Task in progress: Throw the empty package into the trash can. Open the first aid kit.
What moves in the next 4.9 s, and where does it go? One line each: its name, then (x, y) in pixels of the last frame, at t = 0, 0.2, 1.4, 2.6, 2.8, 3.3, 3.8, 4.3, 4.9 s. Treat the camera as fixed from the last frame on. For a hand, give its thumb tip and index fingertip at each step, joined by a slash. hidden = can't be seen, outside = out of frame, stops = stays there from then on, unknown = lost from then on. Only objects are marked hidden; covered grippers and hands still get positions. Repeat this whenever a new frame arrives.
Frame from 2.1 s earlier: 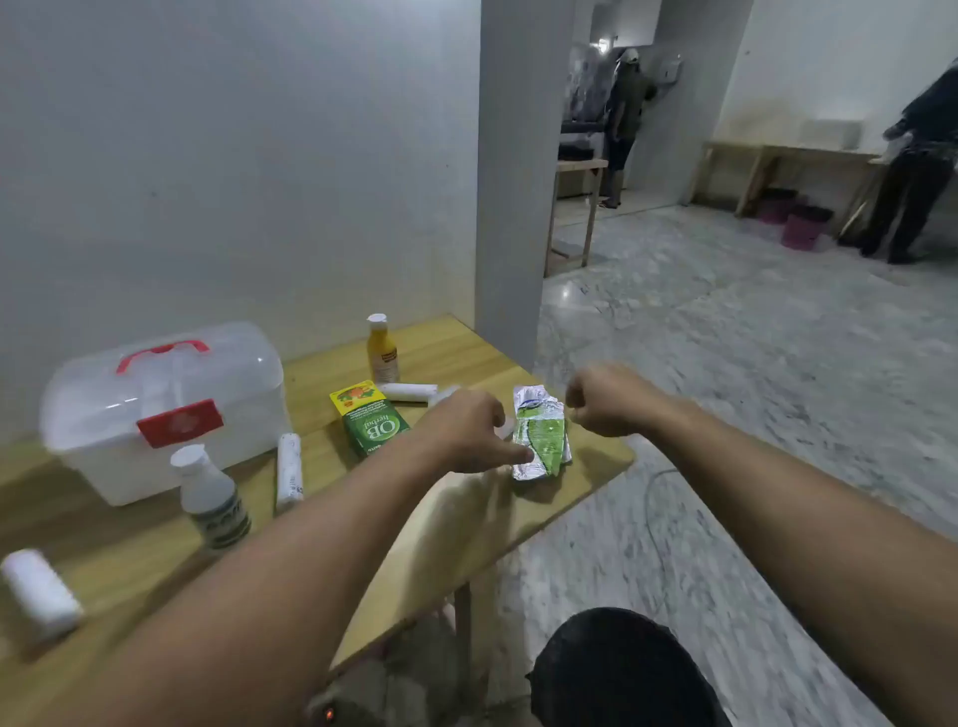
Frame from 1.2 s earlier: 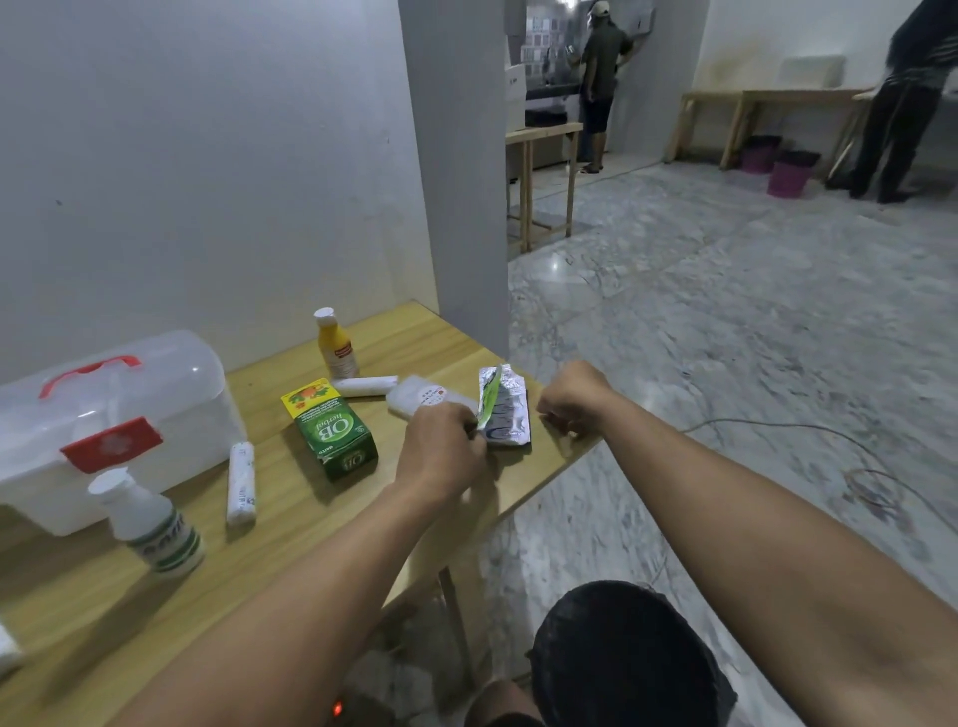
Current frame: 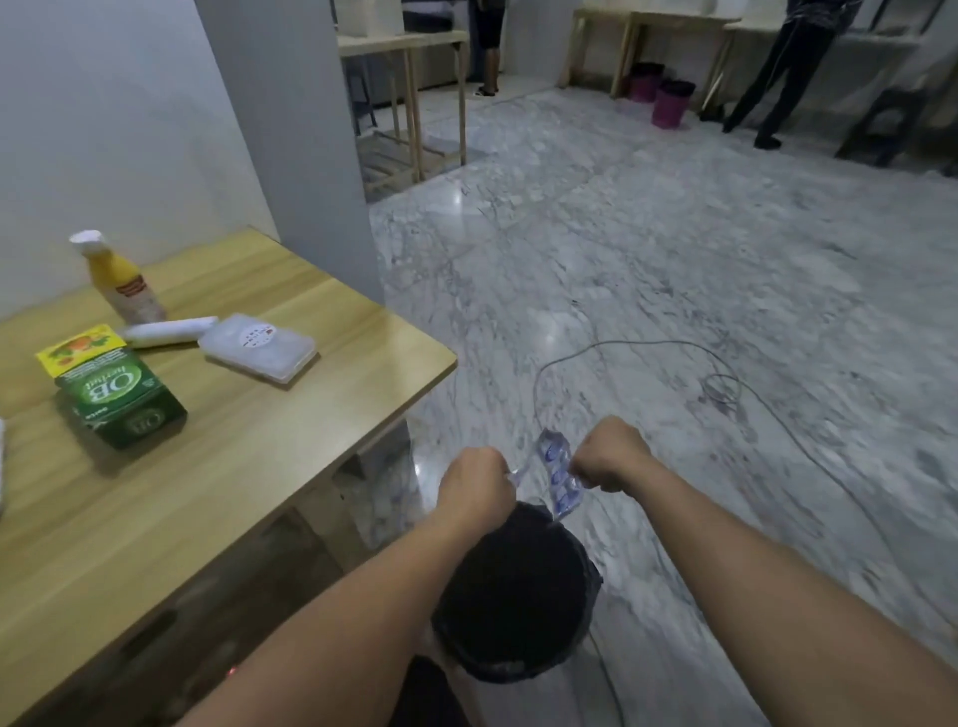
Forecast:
green and silver empty package: (522, 463) (504, 505) hidden hidden hidden hidden hidden hidden hidden
silver empty blister pack: (558, 472) (545, 514) outside hidden hidden hidden hidden hidden hidden
left hand: (490, 481)/(489, 501) (486, 521)/(476, 530) (306, 362)/(286, 338) outside outside outside outside outside outside
right hand: (593, 477)/(593, 472) (573, 508)/(578, 503) (356, 329)/(361, 304) outside outside outside outside outside outside

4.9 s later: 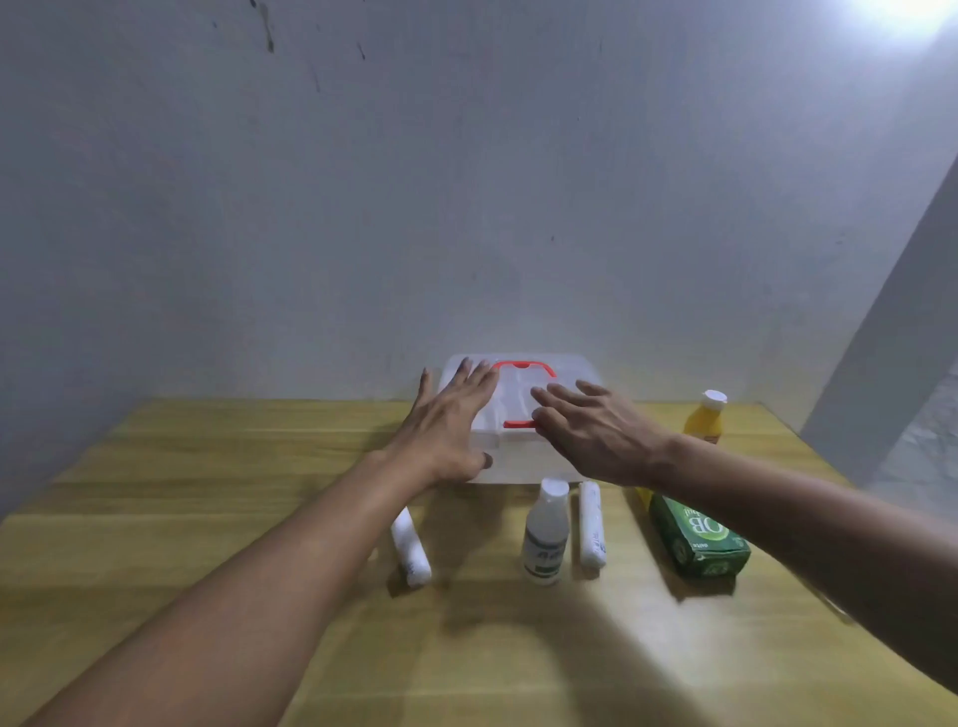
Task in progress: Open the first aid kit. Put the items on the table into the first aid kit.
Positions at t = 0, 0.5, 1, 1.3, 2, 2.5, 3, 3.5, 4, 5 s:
clear first aid kit lid with red latch: (519, 390) (520, 357) (512, 319) (514, 315) stops
green and yellow medicine box: (695, 531) (695, 531) (695, 531) (695, 531) (698, 506) (620, 364) (556, 399) (557, 431) (544, 427) (544, 427)
yellow bottle with white cap: (705, 420) (705, 420) (705, 420) (705, 420) (705, 420) (705, 420) (705, 420) (705, 420) (705, 420) (635, 366)
left hand: (488, 447)/(491, 357) (495, 409)/(457, 357) (498, 402)/(466, 366) (499, 405)/(470, 361) (532, 407)/(485, 364) (530, 408)/(486, 364) (526, 404)/(486, 365) (526, 404)/(488, 365) (524, 405)/(486, 365) (518, 399)/(513, 372)
right hand: (542, 423)/(547, 414) (544, 340)/(542, 339) (536, 262)/(534, 263) (551, 299)/(531, 264) (652, 466)/(688, 457) (600, 315)/(638, 333) (569, 357)/(584, 371) (574, 410)/(574, 420) (574, 395)/(569, 399) (651, 336)/(638, 313)

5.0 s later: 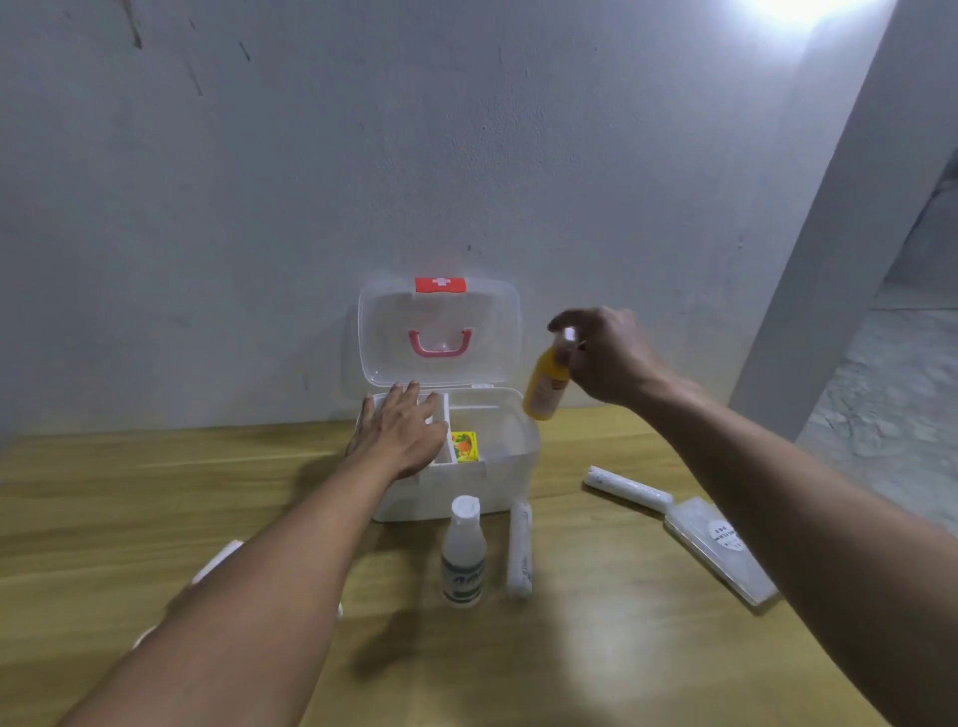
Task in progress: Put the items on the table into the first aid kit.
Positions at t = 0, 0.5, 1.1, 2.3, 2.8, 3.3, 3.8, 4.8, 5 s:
yellow bottle with white cap: (549, 376) (469, 443) stops
flat clear plastic case: (724, 549) (724, 549) (724, 549) (473, 417) hidden hidden hidden hidden hidden
white bottle with green label: (463, 553) (463, 553) (463, 553) (463, 553) (463, 553) (463, 553) (516, 381) (497, 426) (497, 426)
right hand: (563, 346)/(550, 323) (464, 442)/(456, 415) (663, 508)/(681, 486) (480, 437)/(465, 411) (481, 430)/(473, 399) (478, 533)/(451, 495) (524, 344)/(525, 330) (503, 389)/(511, 372) (588, 448)/(585, 442)

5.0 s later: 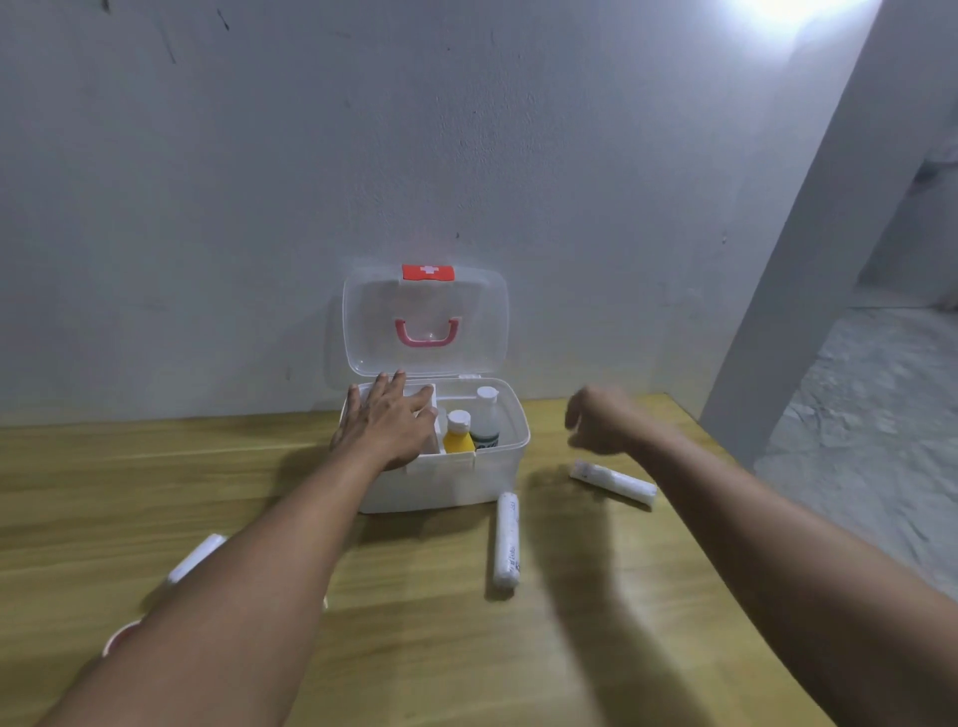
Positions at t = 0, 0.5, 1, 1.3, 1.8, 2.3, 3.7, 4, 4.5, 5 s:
long white gauze roll: (506, 540) (506, 540) (550, 532) (515, 386) (493, 435) hidden hidden hidden hidden hidden
long white gauze roll: (614, 483) (532, 552) (573, 539) (534, 383) (510, 432) hidden hidden hidden hidden hidden
white bandage roll: (318, 599) (318, 599) (318, 599) (318, 599) (318, 599) (318, 599) (318, 599) (295, 605) (353, 397) (385, 429)
short white bandage roll: (196, 558) (196, 558) (196, 558) (196, 558) (196, 558) hidden hidden hidden (334, 430) hidden
left hand: (429, 401)/(428, 378) (428, 402)/(429, 378) (427, 402)/(428, 378) (429, 402)/(428, 378) (429, 402)/(428, 378) (418, 381)/(415, 356) (352, 543)/(291, 513) (325, 553)/(328, 527) (361, 408)/(370, 368) (398, 408)/(398, 384)
right hand: (574, 438)/(572, 432) (513, 507)/(536, 513) (544, 484)/(556, 491) (515, 349)/(520, 327) (496, 415)/(490, 408) (456, 423)/(453, 389) (458, 426)/(458, 395) stops

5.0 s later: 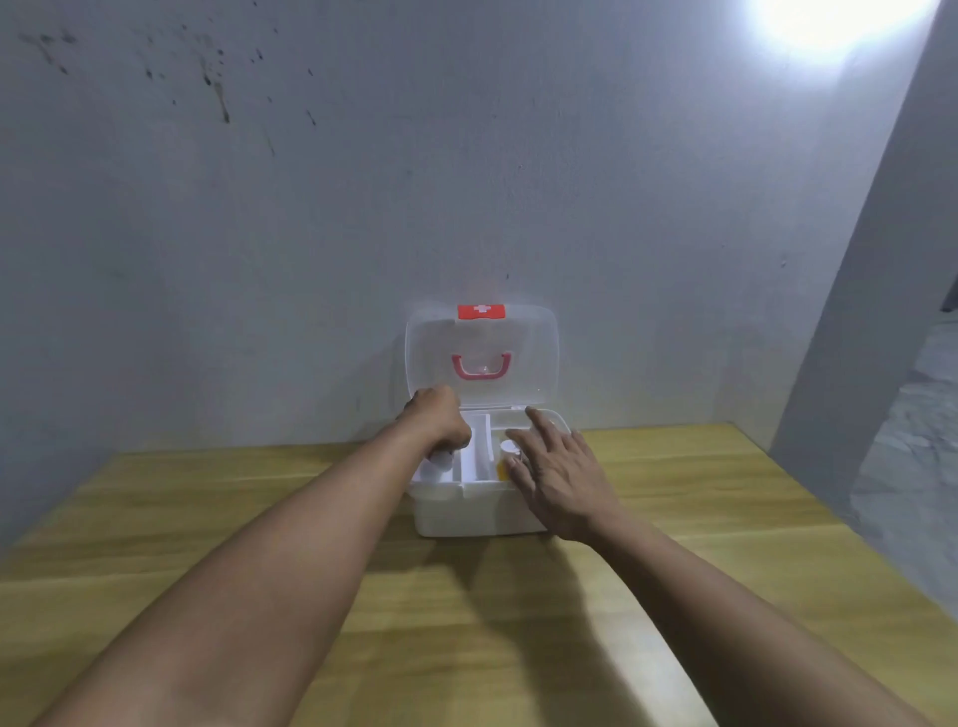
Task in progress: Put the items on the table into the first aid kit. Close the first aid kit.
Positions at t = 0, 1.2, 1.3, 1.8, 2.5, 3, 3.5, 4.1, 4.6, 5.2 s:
white bandage roll: (442, 457) (469, 451) stops
small red and white tape roll: (304, 612) (304, 612) (304, 612) (304, 612) (304, 612) (304, 612) (320, 605) (409, 450) (447, 469) (448, 470)
left hand: (453, 438)/(454, 415) (469, 420)/(461, 407) (468, 418)/(454, 415) (463, 447)/(463, 448) (449, 438)/(440, 422) (298, 602)/(266, 557) (325, 637)/(322, 566) (417, 464)/(411, 447) (442, 471)/(456, 451) (475, 451)/(437, 419)
right hand: (511, 454)/(509, 431) (509, 456)/(512, 440) (509, 455)/(512, 441) (508, 454)/(515, 447) (510, 455)/(515, 446) (513, 458)/(522, 448) (510, 457)/(521, 451) (510, 457)/(520, 454) (512, 454)/(517, 450) (495, 375)/(508, 347)

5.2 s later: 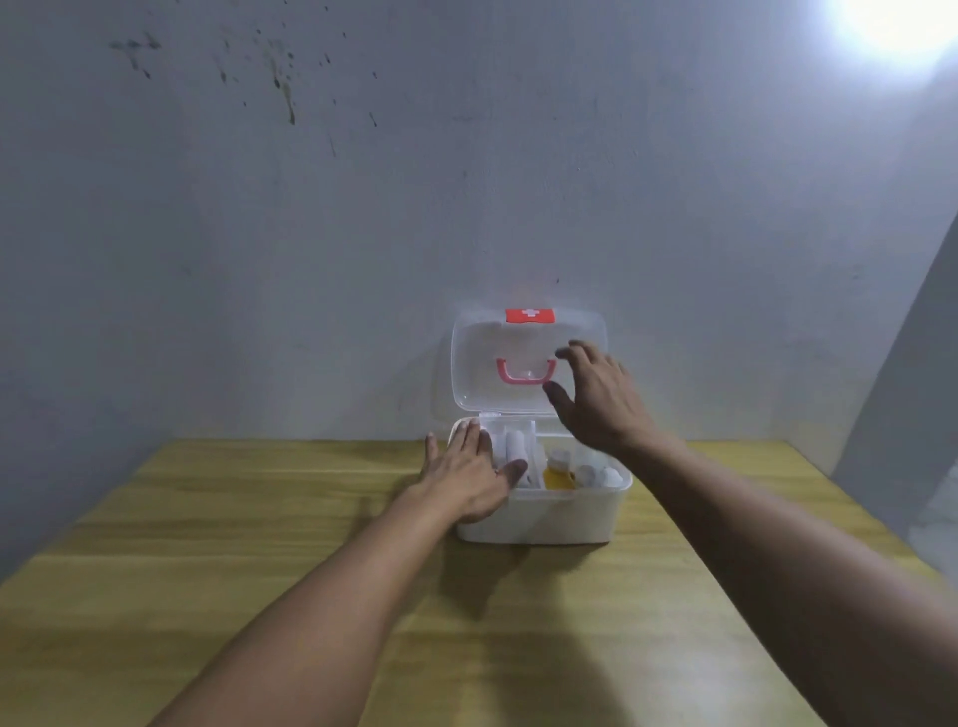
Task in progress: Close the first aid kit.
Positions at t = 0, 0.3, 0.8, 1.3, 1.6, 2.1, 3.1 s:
clear first aid kit lid with red latch: (527, 361) (526, 369) (524, 386) (533, 449) (537, 447) (538, 445) (529, 416)
left hand: (521, 457)/(482, 423) (528, 469)/(489, 430) (443, 410)/(396, 383) (527, 473)/(500, 418) (527, 502)/(496, 414) (520, 503)/(496, 413) (499, 464)/(491, 395)
right hand: (545, 381)/(558, 353) (544, 343)/(539, 305) (561, 360)/(549, 356) (545, 503)/(551, 454) (564, 507)/(567, 428) (567, 505)/(568, 431) (554, 459)/(557, 398)

